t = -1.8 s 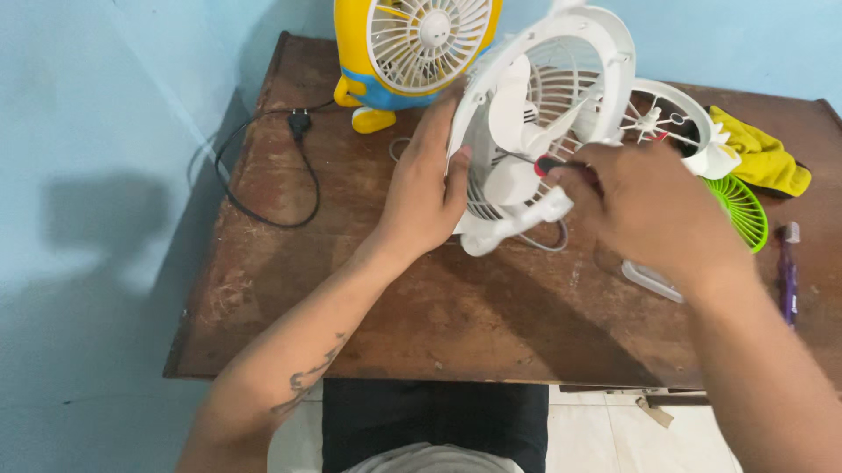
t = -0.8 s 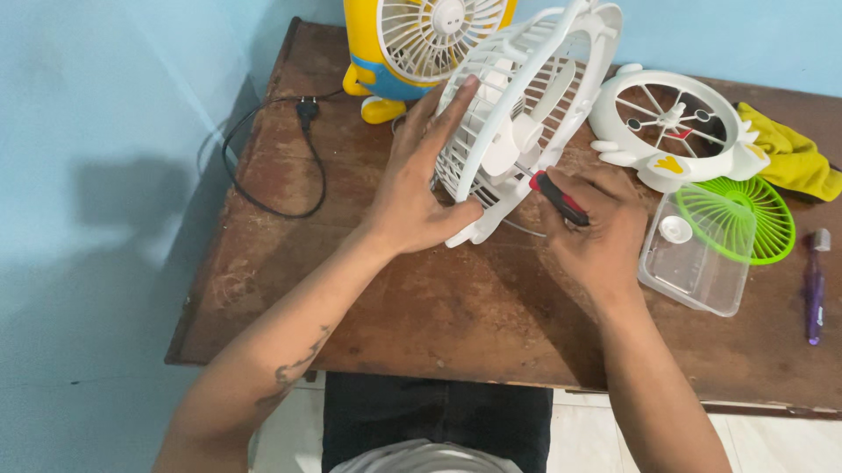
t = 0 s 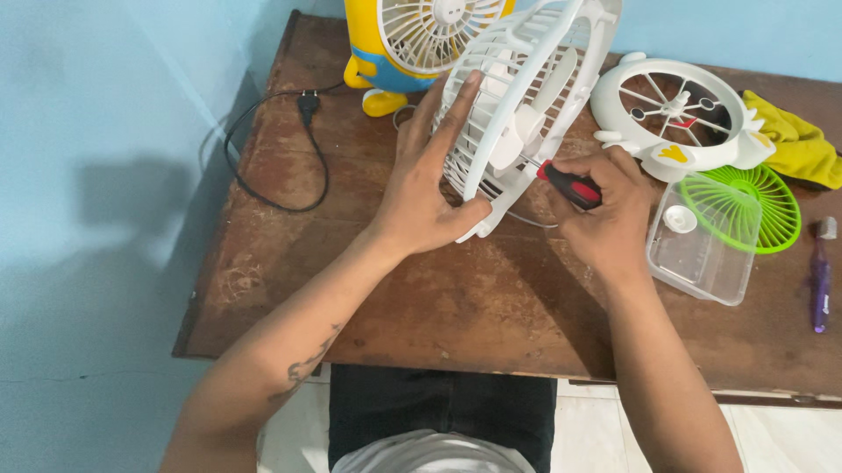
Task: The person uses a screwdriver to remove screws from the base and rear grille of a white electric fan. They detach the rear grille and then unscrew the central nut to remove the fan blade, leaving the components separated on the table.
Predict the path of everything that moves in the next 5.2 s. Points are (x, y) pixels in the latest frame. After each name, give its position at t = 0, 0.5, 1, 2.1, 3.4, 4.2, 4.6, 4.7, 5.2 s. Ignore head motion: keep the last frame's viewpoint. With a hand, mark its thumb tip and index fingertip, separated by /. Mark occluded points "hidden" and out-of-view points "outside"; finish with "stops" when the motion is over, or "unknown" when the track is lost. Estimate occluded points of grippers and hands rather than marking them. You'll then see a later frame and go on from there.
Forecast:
left hand: (483, 206)/(465, 90) (482, 209)/(467, 88) (484, 204)/(472, 88) (469, 183)/(474, 93) (468, 184)/(476, 92) (470, 185)/(479, 93) stops
right hand: (552, 192)/(563, 168) (552, 187)/(566, 175) (563, 172)/(560, 186) (539, 193)/(553, 168) (557, 182)/(567, 158) (569, 172)/(579, 158) (570, 179)/(576, 156) stops

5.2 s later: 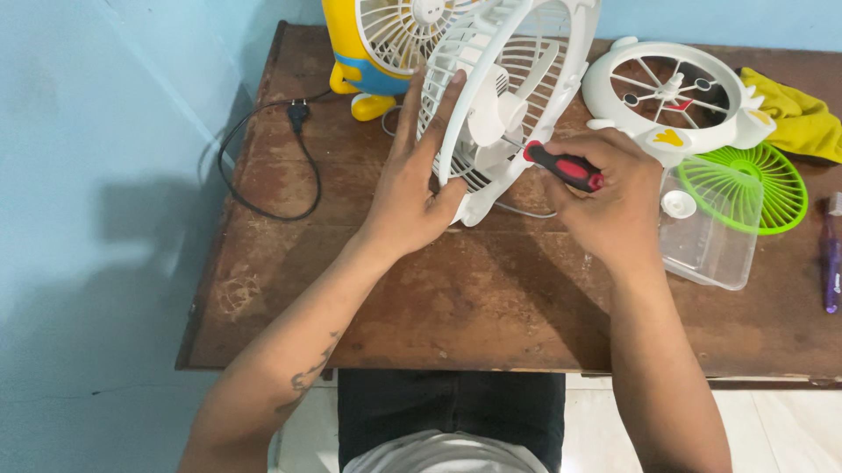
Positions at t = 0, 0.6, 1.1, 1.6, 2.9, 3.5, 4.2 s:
white electric fan body with grille and blade: (508, 102) (507, 105) (505, 104) (511, 158) (509, 173) stops
red and black screwdriver: (549, 160) (552, 154) (550, 156) (553, 163) (552, 136) stops
left hand: (454, 180)/(451, 88) (452, 181)/(449, 88) (450, 178)/(446, 88) (422, 158)/(433, 159) (543, 174)/(559, 155) (542, 187)/(532, 154) (527, 175)/(556, 123)
right hand: (549, 171)/(553, 141) (548, 163)/(558, 145) (553, 155)/(560, 150) (539, 179)/(549, 152) (581, 138)/(580, 83) (556, 146)/(568, 79) (563, 135)/(581, 64)

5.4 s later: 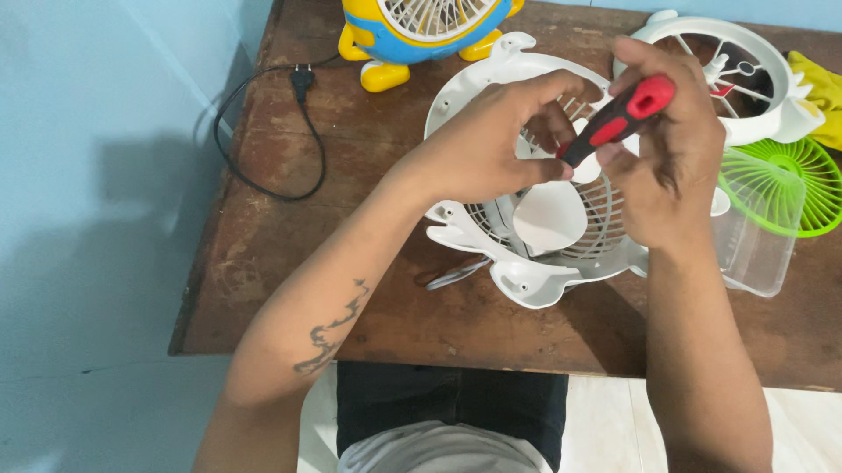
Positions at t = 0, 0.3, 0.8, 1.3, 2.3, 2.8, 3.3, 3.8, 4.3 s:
red and black screwdriver: (600, 131) (597, 127) (593, 126) (592, 133) (666, 158) (659, 153) (648, 161) (638, 166) (628, 167)
left hand: (565, 178)/(597, 103) (559, 172)/(608, 93) (572, 173)/(603, 86) (557, 170)/(587, 106) (504, 178)/(512, 184) (523, 185)/(517, 185) (520, 187)/(516, 182) (507, 183)/(507, 188) (510, 191)/(509, 187)
right hand: (594, 150)/(627, 53) (606, 132)/(635, 49) (597, 138)/(621, 61) (599, 150)/(612, 79) (699, 99)/(724, 101) (692, 92)/(711, 100) (666, 105)/(692, 104) (650, 113)/(669, 117) (640, 115)/(660, 121)

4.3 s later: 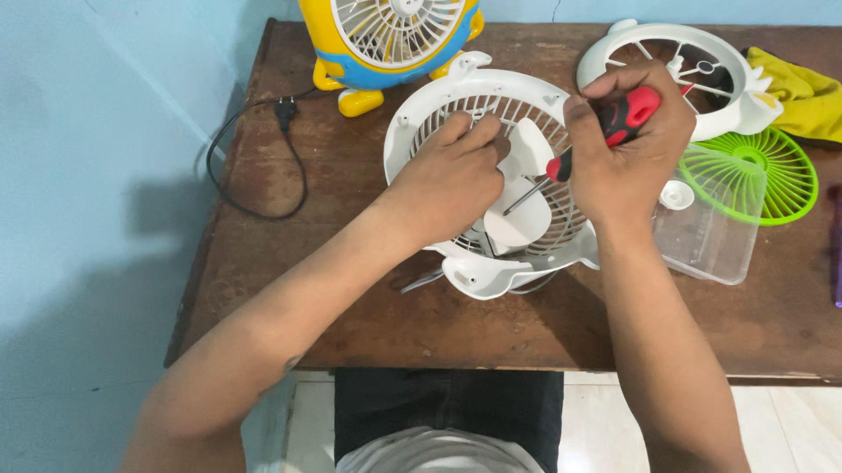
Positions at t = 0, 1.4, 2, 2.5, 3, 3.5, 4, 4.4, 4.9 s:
red and black screwdriver: (576, 158) (571, 155) (555, 159) (633, 162) (805, 203) (712, 225) (769, 165) (586, 152) (566, 178)
left hand: (472, 188)/(472, 185) (474, 184)/(470, 180) (484, 178)/(479, 170) (519, 130)/(518, 128) (669, 185)/(686, 139) (630, 236)/(637, 210) (495, 236)/(540, 173) (482, 242)/(518, 158) (464, 255)/(519, 178)
right hand: (581, 107)/(598, 111) (571, 113)/(590, 111) (545, 126)/(570, 130) (625, 100)/(632, 90) (726, 180)/(750, 166) (674, 239)/(699, 231) (772, 113)/(803, 127) (562, 120)/(601, 127) (544, 149)/(574, 160)

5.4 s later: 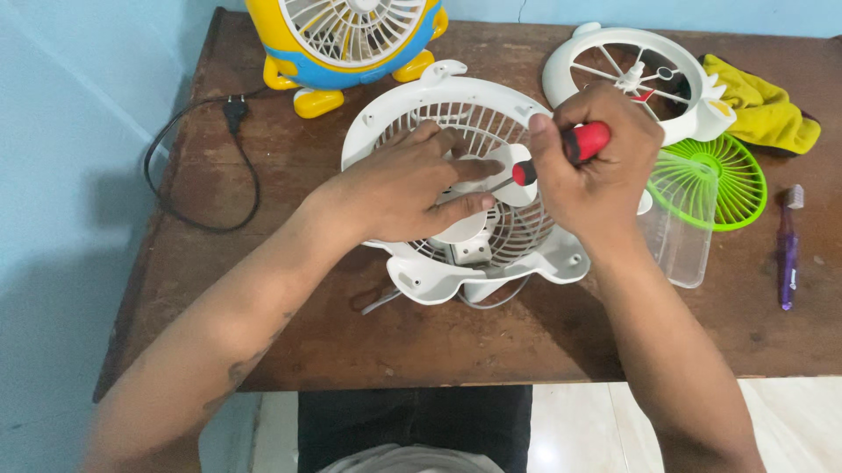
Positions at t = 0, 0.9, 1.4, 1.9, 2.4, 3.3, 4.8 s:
red and black screwdriver: (545, 162) (543, 124) (541, 130) (538, 134) (544, 135) (534, 145) (532, 136)
left hand: (491, 208)/(501, 167) (517, 169)/(528, 136) (519, 168)/(539, 100) (531, 177)/(538, 130) (524, 182)/(538, 150) (527, 200)/(513, 163) (522, 184)/(544, 154)
right hand: (539, 116)/(564, 138) (499, 130)/(543, 104) (532, 120)/(540, 86) (530, 127)/(562, 105) (538, 142)/(560, 97) (525, 159)/(554, 116) (535, 131)/(534, 105)

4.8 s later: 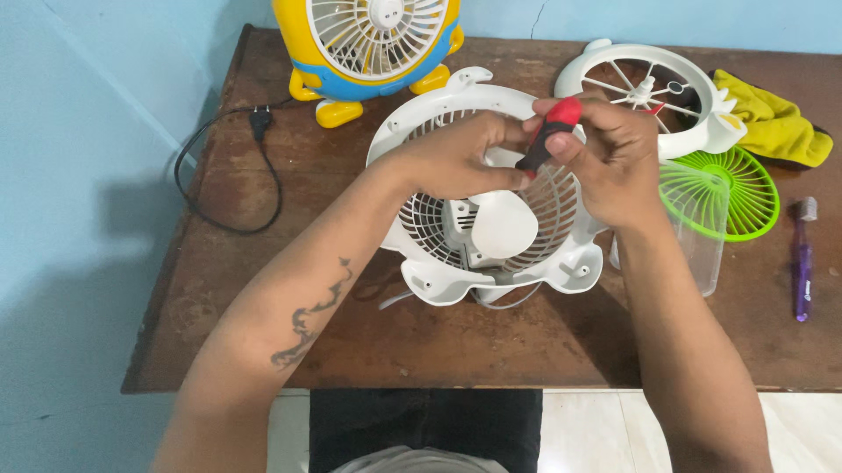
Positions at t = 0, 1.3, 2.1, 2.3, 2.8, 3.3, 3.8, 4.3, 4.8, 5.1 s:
red and black screwdriver: (543, 145) (542, 145) (537, 136) (536, 132) (536, 136) (538, 135) (530, 134) (528, 138) (539, 154) (533, 148)
left hand: (534, 190)/(555, 162) (512, 233)/(542, 130) (546, 180)/(543, 149) (537, 172)/(555, 149) (534, 173)/(548, 158) (527, 174)/(544, 141) (523, 180)/(534, 148) (511, 182)/(528, 154) (508, 194)/(527, 162) (514, 203)/(519, 163)
right hand: (546, 140)/(545, 115) (531, 146)/(556, 94) (527, 145)/(543, 91) (556, 138)/(560, 85) (557, 138)/(560, 83) (560, 131)/(558, 89) (541, 142)/(550, 84) (520, 155)/(543, 87) (506, 168)/(541, 91) (504, 178)/(537, 96)

